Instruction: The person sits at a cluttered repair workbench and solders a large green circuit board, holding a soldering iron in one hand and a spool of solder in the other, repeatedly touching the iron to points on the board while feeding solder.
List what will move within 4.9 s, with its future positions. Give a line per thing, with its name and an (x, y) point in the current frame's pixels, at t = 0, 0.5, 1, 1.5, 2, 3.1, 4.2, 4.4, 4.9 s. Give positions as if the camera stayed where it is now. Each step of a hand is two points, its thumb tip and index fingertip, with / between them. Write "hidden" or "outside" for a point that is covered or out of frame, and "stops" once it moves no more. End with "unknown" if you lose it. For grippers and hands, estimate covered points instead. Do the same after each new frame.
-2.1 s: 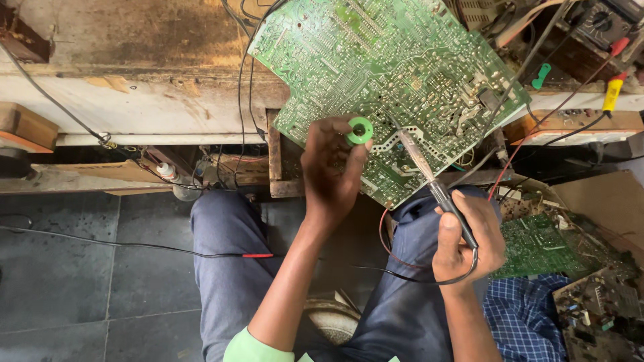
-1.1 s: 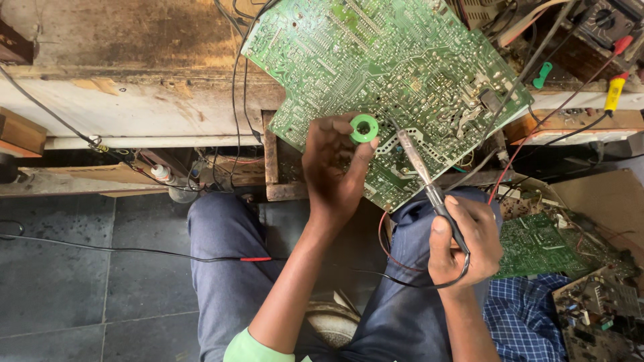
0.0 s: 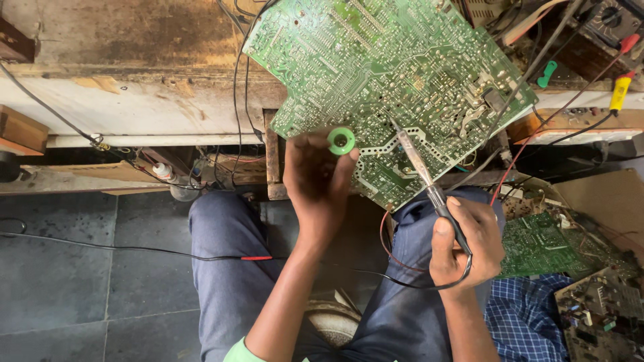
soldering iron with black handle: (433, 189) (434, 187) (440, 188) (439, 191) (437, 189) (437, 189) (443, 189) (446, 190) (452, 195)
green solder spool: (341, 141) (339, 148) (339, 148) (356, 141) (341, 145) (333, 146) stops
left hand: (354, 153)/(328, 143) (352, 160)/(325, 150) (350, 160)/(326, 150) (366, 155)/(342, 146) (353, 156)/(328, 147) (344, 156)/(319, 147) stops
right hand: (442, 217)/(454, 199) (443, 217)/(455, 199) (452, 220)/(464, 200) (452, 221)/(462, 202) (450, 218)/(461, 200) (449, 219)/(460, 200) (456, 219)/(463, 201) (463, 221)/(468, 202) (472, 227)/(476, 209)

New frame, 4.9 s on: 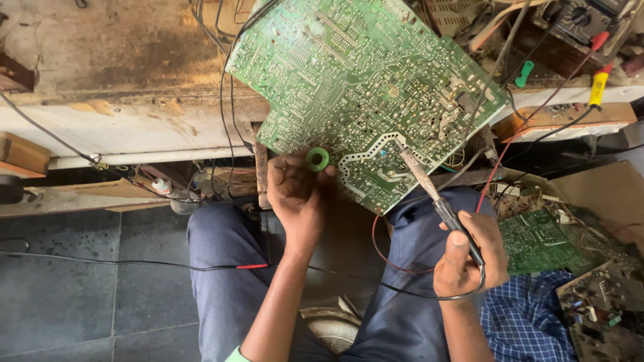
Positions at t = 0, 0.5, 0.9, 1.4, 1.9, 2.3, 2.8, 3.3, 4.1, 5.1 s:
soldering iron with black handle: (438, 199) (442, 197) (447, 193) (446, 193) (444, 193) (445, 191) (445, 190) (446, 189) (425, 204) (448, 200)
green solder spool: (317, 159) (314, 159) (313, 158) (313, 159) (312, 159) (314, 160) (315, 161) (312, 162) (403, 235) (388, 219)
left hand: (330, 169)/(304, 160) (322, 170)/(298, 160) (320, 170)/(299, 161) (318, 171)/(298, 161) (317, 172)/(297, 161) (321, 171)/(299, 161) (321, 172)/(300, 162) (318, 172)/(297, 163) (412, 250)/(390, 230) (398, 230)/(377, 205)
right hand: (458, 231)/(463, 213) (473, 229)/(467, 212) (485, 224)/(471, 210) (483, 224)/(467, 208) (480, 221)/(465, 206) (481, 220)/(467, 204) (478, 222)/(468, 203) (478, 224)/(470, 201) (424, 239)/(435, 230) (439, 230)/(450, 223)

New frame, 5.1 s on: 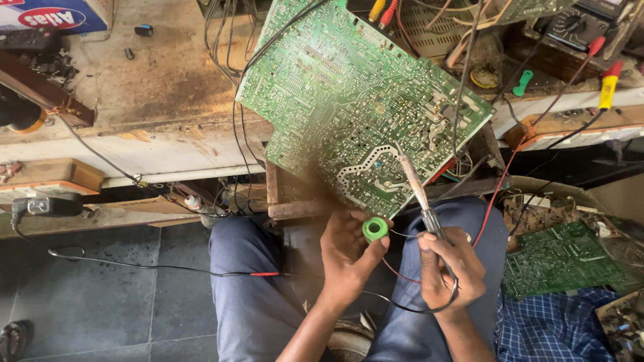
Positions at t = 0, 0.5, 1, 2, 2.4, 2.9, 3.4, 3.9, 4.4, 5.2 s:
soldering iron with black handle: (427, 211) (434, 207) (437, 204) (450, 206) (450, 205) (451, 208) (448, 205) (439, 203) (421, 206) (426, 196)
green solder spool: (375, 229) (377, 228) (377, 227) (364, 221) (360, 219) (357, 220) (350, 214) (348, 212) (317, 200) (301, 185)
left hand: (385, 239)/(366, 217) (385, 238)/(365, 218) (385, 238)/(365, 219) (374, 231)/(353, 213) (370, 230)/(351, 211) (368, 230)/(348, 210) (362, 223)/(338, 209) (360, 222)/(333, 211) (330, 208)/(304, 199) (315, 189)/(289, 187)
right hand: (421, 239)/(428, 232) (426, 236)/(434, 229) (429, 234)/(438, 226) (449, 245)/(453, 227) (449, 245)/(454, 225) (451, 249)/(454, 228) (456, 252)/(457, 225) (442, 248)/(448, 223) (446, 247)/(451, 216) (463, 233)/(461, 209)

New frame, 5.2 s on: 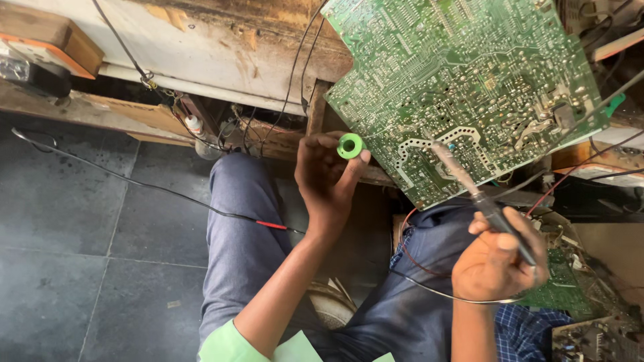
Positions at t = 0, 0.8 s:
soldering iron with black handle: (477, 195) (464, 191)
right hand: (509, 242)/(507, 218) (488, 228)/(492, 208)

